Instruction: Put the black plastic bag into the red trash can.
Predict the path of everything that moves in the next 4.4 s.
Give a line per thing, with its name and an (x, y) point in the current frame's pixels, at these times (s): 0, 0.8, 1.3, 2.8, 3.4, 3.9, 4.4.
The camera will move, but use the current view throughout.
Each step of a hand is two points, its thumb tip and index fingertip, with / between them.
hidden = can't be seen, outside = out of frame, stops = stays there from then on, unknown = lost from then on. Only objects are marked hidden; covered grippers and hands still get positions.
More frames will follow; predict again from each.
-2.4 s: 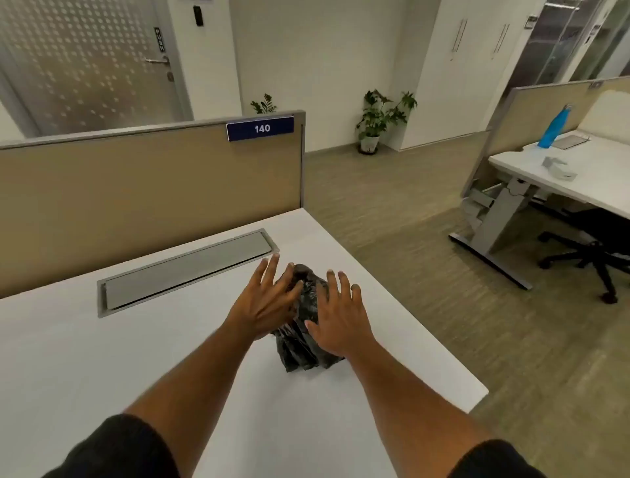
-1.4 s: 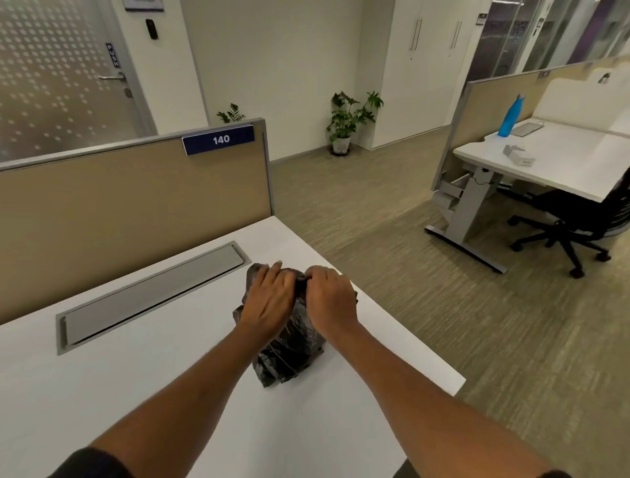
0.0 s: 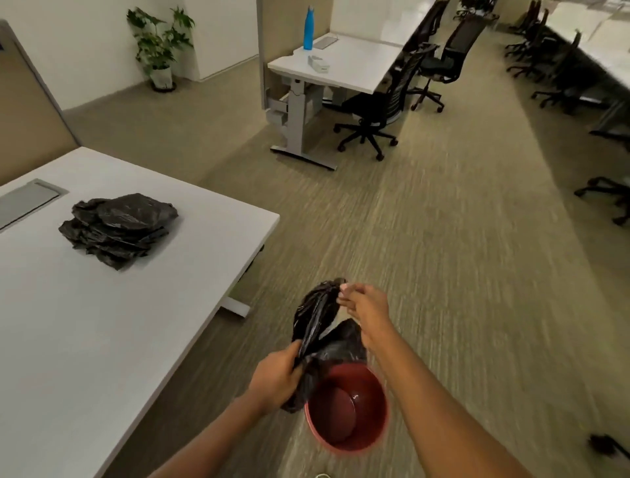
black plastic bag: (320, 337) (369, 381) (367, 385) (359, 384) (354, 379) (361, 374) (361, 369)
left hand: (309, 356)/(305, 349) (350, 371)/(353, 379) (346, 376)/(326, 370) (338, 371)/(330, 378) (331, 347)/(327, 353) (335, 348)/(333, 361) (343, 345)/(342, 356)
right hand: (341, 287)/(345, 289) (404, 376)/(402, 371) (372, 403)/(387, 403) (384, 386)/(390, 388) (375, 356)/(378, 362) (362, 375)/(366, 375) (347, 376)/(346, 363)

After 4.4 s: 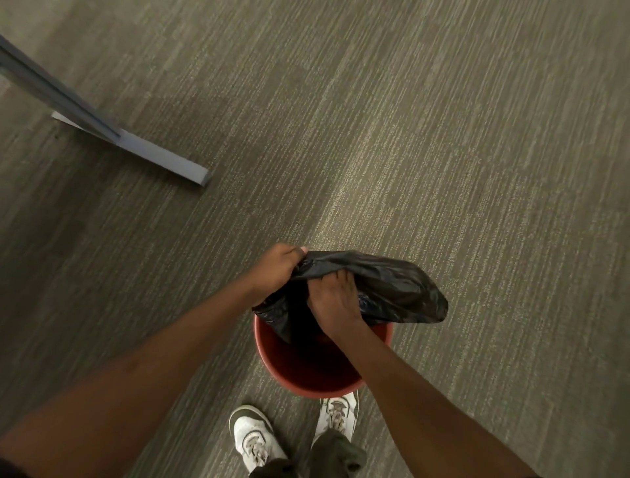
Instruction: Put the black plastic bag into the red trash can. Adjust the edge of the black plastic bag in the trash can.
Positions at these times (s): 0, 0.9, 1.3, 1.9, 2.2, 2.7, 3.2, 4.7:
black plastic bag: (340, 291) (326, 289) (320, 285) (316, 339) (315, 337) (327, 316) (330, 319) (326, 310)
left hand: (306, 248)/(302, 270) (300, 262)/(298, 281) (286, 249)/(295, 270) (278, 244)/(289, 266) (304, 256)/(300, 265) (298, 248)/(288, 253) (292, 257)/(280, 260) (250, 325)/(253, 319)
right hand: (317, 296)/(318, 275) (313, 311)/(312, 277) (309, 300)/(311, 302) unknown

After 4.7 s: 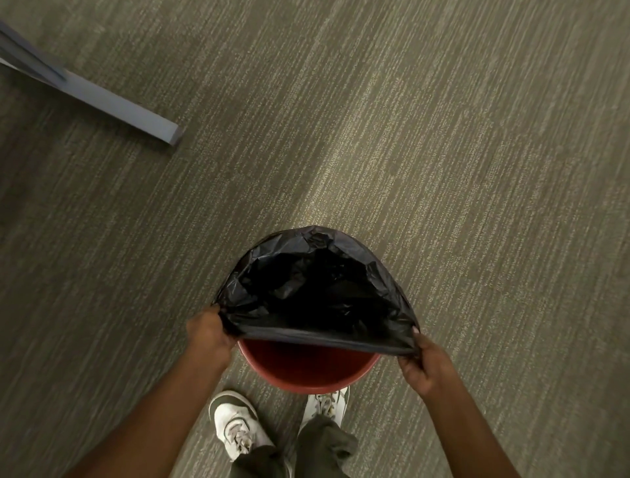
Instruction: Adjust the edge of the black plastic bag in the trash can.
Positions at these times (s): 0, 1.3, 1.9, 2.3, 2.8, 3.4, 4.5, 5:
black plastic bag: (317, 293) (310, 311) (315, 310) (319, 306) (315, 309) (311, 306) (320, 304) (322, 305)
left hand: (227, 311)/(229, 304) (256, 382)/(260, 370) (246, 379)/(260, 374) (241, 338)/(253, 355) (243, 333)/(252, 350) (216, 342)/(221, 349) (238, 277)/(239, 273) (236, 278)/(241, 286)
right hand: (406, 333)/(395, 327) (319, 363)/(320, 376) (344, 397)/(342, 403) (358, 376)/(359, 373) (404, 333)/(398, 331) (398, 323)/(388, 327) (298, 283)/(298, 290) (305, 285)/(304, 279)

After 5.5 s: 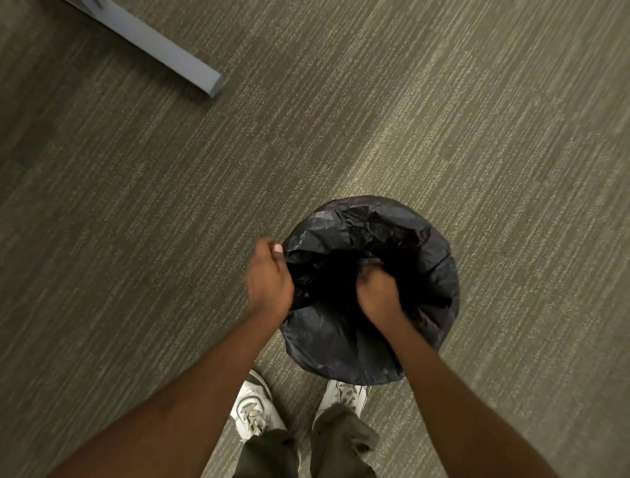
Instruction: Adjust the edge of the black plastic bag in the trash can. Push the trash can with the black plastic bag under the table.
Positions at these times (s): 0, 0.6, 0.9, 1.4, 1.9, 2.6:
black plastic bag: (369, 289) (367, 293) (366, 292) (316, 269) (179, 204) (130, 199)
red trash can: (369, 291) (367, 296) (366, 293) (320, 271) (176, 207) (121, 203)
left hand: (276, 246)/(277, 243) (281, 277)/(259, 273) (295, 308)/(268, 310) (240, 303)/(245, 294) (119, 264)/(124, 266) (89, 262)/(36, 260)
right hand: (365, 276)/(364, 280) (405, 293)/(406, 288) (433, 301)/(452, 289) (390, 266)/(394, 262) (249, 170)/(258, 167) (176, 161)/(208, 133)

